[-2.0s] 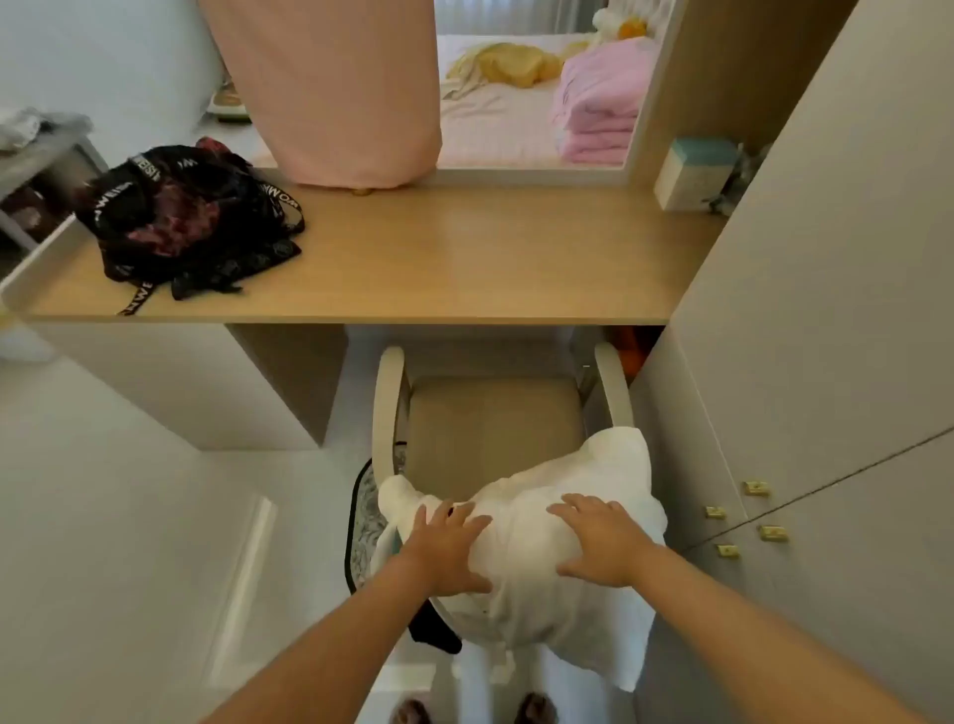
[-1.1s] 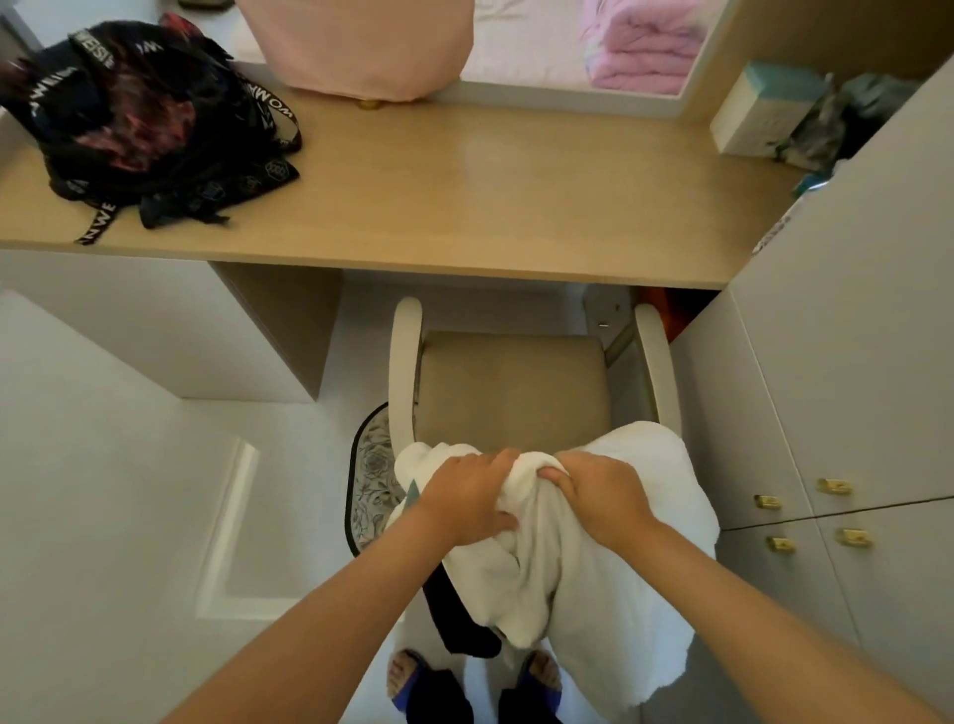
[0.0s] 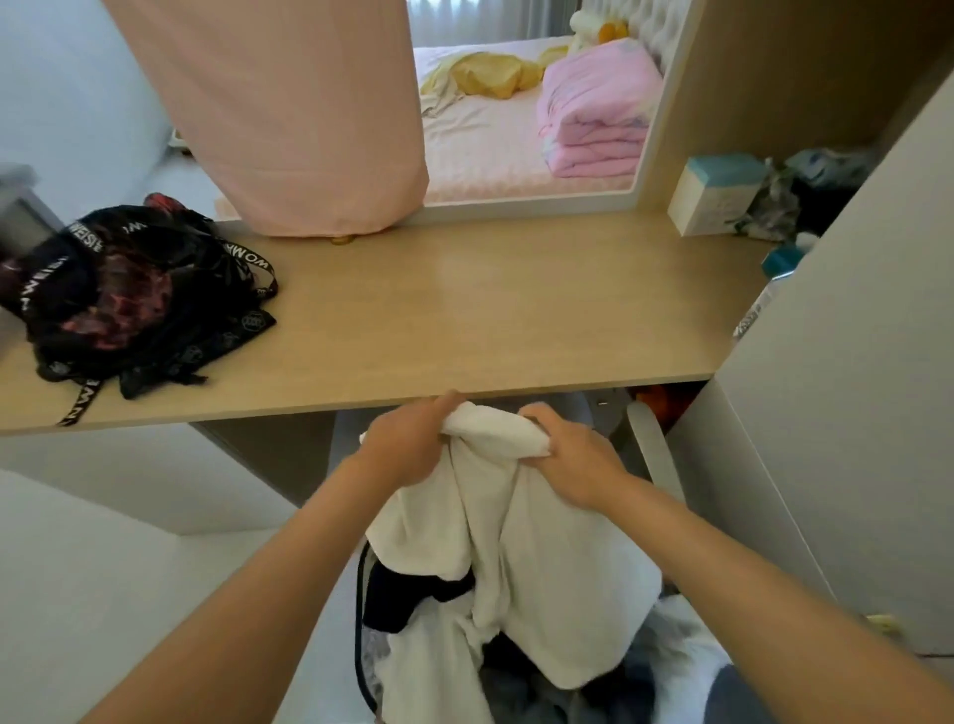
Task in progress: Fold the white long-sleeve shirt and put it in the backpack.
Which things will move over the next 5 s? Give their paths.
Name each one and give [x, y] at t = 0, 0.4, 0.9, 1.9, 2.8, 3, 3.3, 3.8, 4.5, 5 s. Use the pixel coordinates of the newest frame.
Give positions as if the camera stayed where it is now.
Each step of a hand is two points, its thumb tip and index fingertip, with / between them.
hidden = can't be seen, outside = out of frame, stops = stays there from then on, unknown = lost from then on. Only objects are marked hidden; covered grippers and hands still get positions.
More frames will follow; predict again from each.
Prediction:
cream-white long-sleeve shirt: [507, 530] [416, 333] [429, 319] [370, 294] [362, 268] [350, 265] stops
black garment: [405, 594] [343, 384] [324, 356] [251, 337] [266, 308] [268, 322] stops
teal garment: hidden hidden [441, 414] [361, 395] [375, 359] [386, 340] stops
blue-gray polo shirt with striped collar: [559, 690] [559, 690] [559, 690] [559, 690] [559, 690] [559, 690] [559, 690] outside [530, 699] [493, 683]
bunch of bright white shirts: [689, 649] [689, 649] [689, 649] [689, 649] [689, 649] [689, 649] [689, 649] [689, 649] [689, 649] outside
left hand: [442, 429]/[463, 404] [324, 255]/[340, 222] [392, 387]/[404, 332] [338, 351]/[335, 301] [337, 330]/[351, 285] [351, 316]/[358, 290] [425, 393]/[432, 375] outside/[547, 690] [565, 683]/[563, 664] outside/[592, 671]
right hand: [517, 453]/[516, 422] [436, 249]/[431, 215] [418, 370]/[431, 316] [401, 327]/[377, 293] [394, 317]/[380, 280] [407, 331]/[409, 304] [464, 426]/[461, 413] outside/[565, 651] [606, 668]/[596, 627] [634, 672]/[662, 672]

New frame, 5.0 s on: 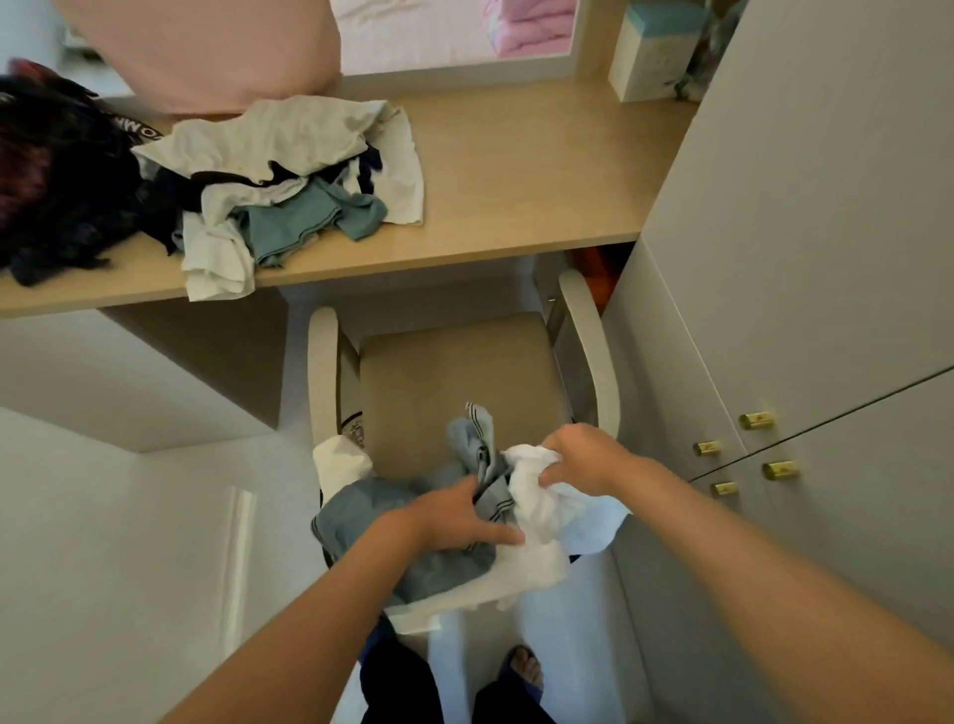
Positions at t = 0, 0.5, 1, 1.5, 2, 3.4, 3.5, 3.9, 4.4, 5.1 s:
cream-white long-sleeve shirt: [268, 142] [268, 142] [268, 142] [268, 142] [268, 142] [318, 114] [329, 109] [353, 124] [377, 94] [257, 123]
black garment: [176, 202] [176, 202] [176, 202] [176, 202] [176, 202] [303, 197] [314, 197] [352, 222] [386, 197] [335, 176]
blue-gray polo shirt with striped collar: [425, 522] [381, 414] [201, 69] [215, 104] [252, 135] [358, 149] [359, 142] [368, 148] [425, 117] [425, 117]
bunch of bright white shirts: [544, 522] [457, 503] [244, 180] [278, 181] [297, 182] [413, 67] [413, 56] [411, 48] [431, 46] [431, 46]
left hand: [520, 534]/[502, 488] [435, 406]/[441, 396] [269, 99]/[279, 71] [259, 186]/[267, 136] [290, 220]/[307, 146] [319, 119]/[329, 109] [315, 112]/[325, 97] [333, 141]/[337, 115] [318, 74]/[329, 83] [221, 15]/[249, 23]
right hand: [537, 482]/[561, 476] [457, 449]/[439, 336] [309, 112]/[302, 79] [301, 202]/[317, 144] [345, 215]/[353, 177] [385, 121]/[391, 90] [383, 109]/[393, 76] [352, 152]/[355, 118] [350, 110]/[357, 92] [262, 29]/[258, 29]

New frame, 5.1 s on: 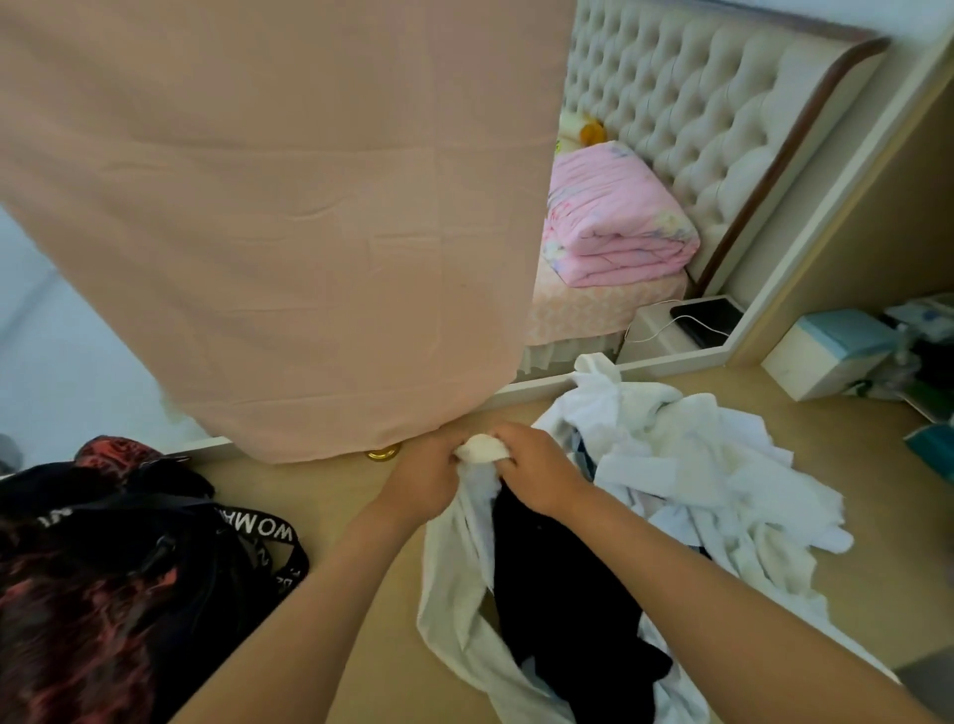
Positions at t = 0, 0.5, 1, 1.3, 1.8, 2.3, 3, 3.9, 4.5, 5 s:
cream-white long-sleeve shirt: [462, 552] [457, 553] [490, 519] [486, 506] [409, 565] [383, 595] [362, 620] [403, 634] [422, 578] [463, 537]
black garment: [566, 612] [548, 639] [548, 639] [548, 639] [548, 639] [548, 639] [548, 639] [552, 675] [596, 599] [647, 577]
blue-gray polo shirt with striped collar: [584, 460] [584, 460] [647, 551] [669, 532] [620, 505] [620, 505] [592, 548] [604, 541] [687, 476] [722, 461]
bunch of bright white shirts: [708, 470] [708, 470] [715, 462] [622, 385] stops
left hand: [452, 458]/[479, 452] [459, 532]/[474, 486] [532, 511]/[538, 497] [484, 429]/[497, 436] [372, 464]/[383, 446] [344, 486]/[376, 482] [390, 516]/[413, 474] [389, 594]/[397, 577] [417, 546]/[426, 518] [631, 533]/[608, 459]
right hand: [495, 457]/[487, 454] [569, 509]/[548, 453] [617, 467]/[620, 435] [596, 486]/[584, 423] [502, 452]/[498, 445] [461, 503]/[460, 475] [481, 554]/[465, 490] [500, 569]/[474, 545] [588, 493]/[565, 448] [665, 532]/[630, 487]

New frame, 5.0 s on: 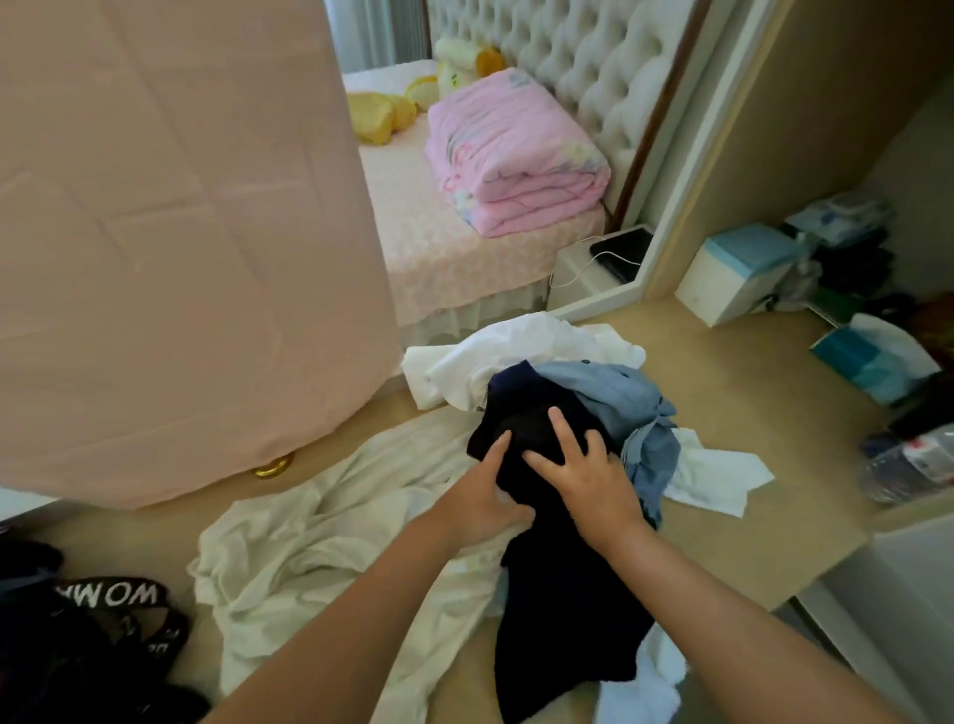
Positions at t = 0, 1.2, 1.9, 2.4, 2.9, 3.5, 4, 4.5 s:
cream-white long-sleeve shirt: [350, 560] [425, 557] [384, 610] [307, 655] [221, 677] [279, 709] [296, 704] [266, 695]
black garment: [566, 552] [673, 453] [635, 459] stops
blue-gray polo shirt with striped collar: [626, 418] [674, 340] [645, 333] stops
left hand: [539, 515]/[512, 434] [377, 505]/[380, 501] [387, 722]/[380, 611] [266, 666]/[223, 630] [61, 587]/[92, 544] [188, 634]/[190, 593] [231, 642]/[223, 623] [113, 602]/[134, 590]
right hand: [581, 500]/[540, 459] [590, 433]/[566, 398] [432, 570]/[409, 511] [292, 603]/[277, 564] [337, 538]/[304, 498] [286, 577]/[303, 516] [331, 579]/[299, 549] [353, 523]/[357, 524]

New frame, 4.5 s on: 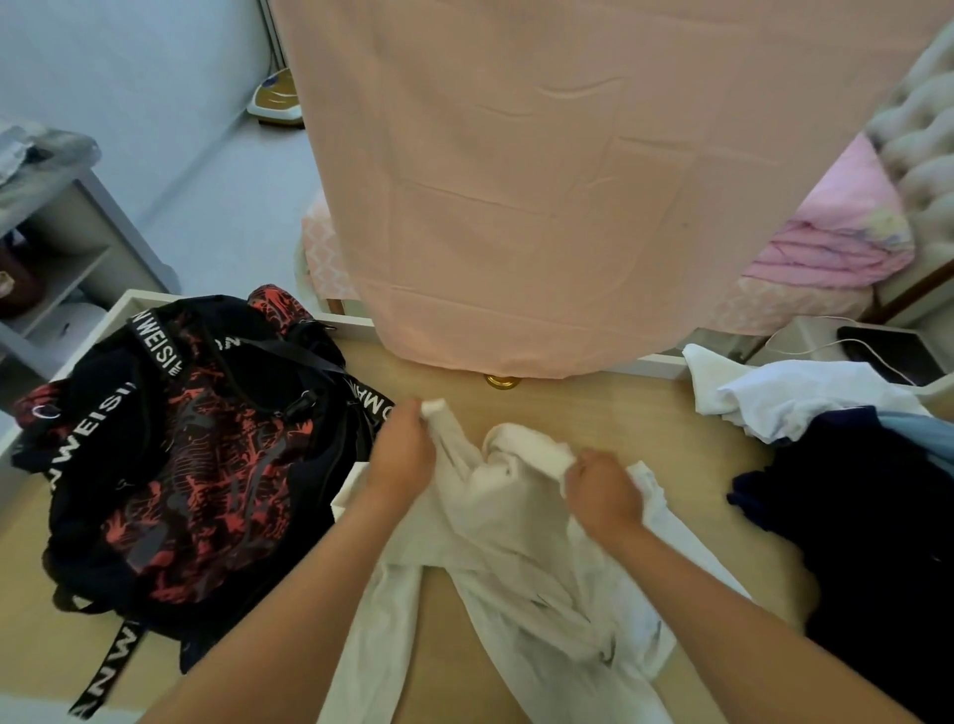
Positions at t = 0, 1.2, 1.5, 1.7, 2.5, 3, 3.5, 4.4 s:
cream-white long-sleeve shirt: [514, 552] [515, 562] [503, 586] [514, 591] [520, 524] [523, 536] [528, 564] [543, 592]
left hand: [414, 420]/[424, 419] [420, 549]/[434, 535] [452, 649]/[470, 598] [463, 648]/[468, 614] [416, 402]/[428, 374] [481, 558]/[470, 529] outside/[489, 644] [480, 573]/[509, 563]
right hand: [582, 463]/[576, 466] [585, 632]/[558, 572] [619, 613]/[606, 590] [674, 592]/[679, 566] [642, 381]/[641, 387] [570, 551]/[573, 507] [604, 676]/[601, 636] [613, 586]/[603, 553]

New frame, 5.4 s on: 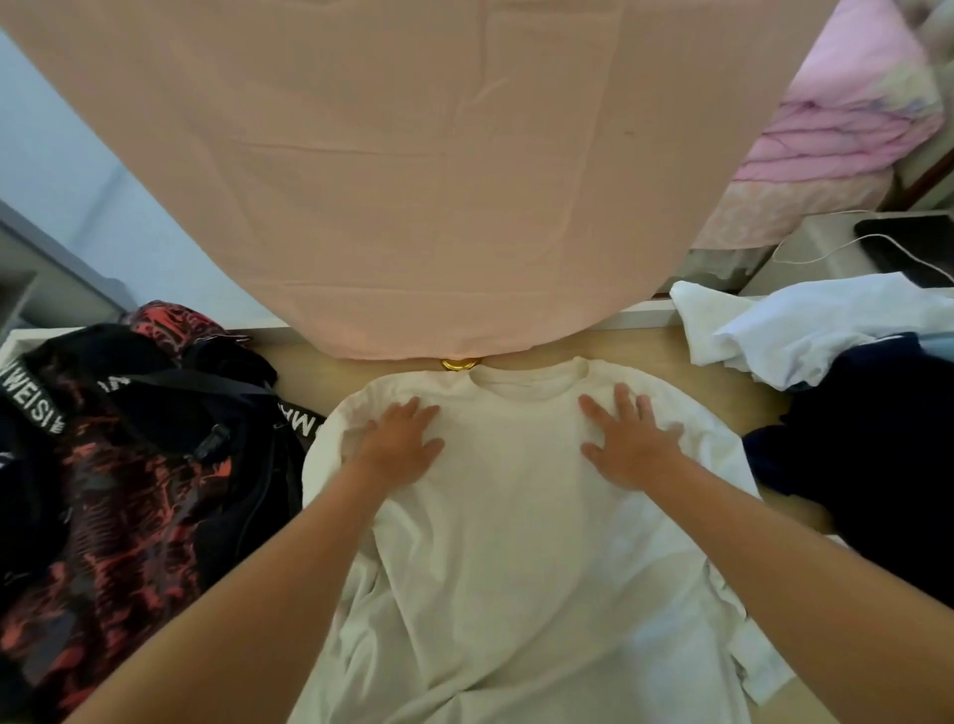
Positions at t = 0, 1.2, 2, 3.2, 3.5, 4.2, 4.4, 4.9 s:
cream-white long-sleeve shirt: [522, 545] [512, 564] [500, 616] [486, 585] [506, 516] [514, 503] [511, 502] [530, 494]
left hand: [438, 439]/[432, 407] [412, 581]/[424, 527] [309, 700]/[319, 692] [379, 572]/[391, 563] [450, 584]/[463, 535] [445, 557]/[473, 524] [447, 454]/[471, 430] [513, 547]/[526, 497]
right hand: [584, 440]/[591, 395] [461, 555]/[468, 500] outside/[443, 622] [616, 570]/[613, 561] [584, 540]/[572, 503] [593, 456]/[610, 455] [594, 463]/[620, 411] [671, 495]/[687, 473]

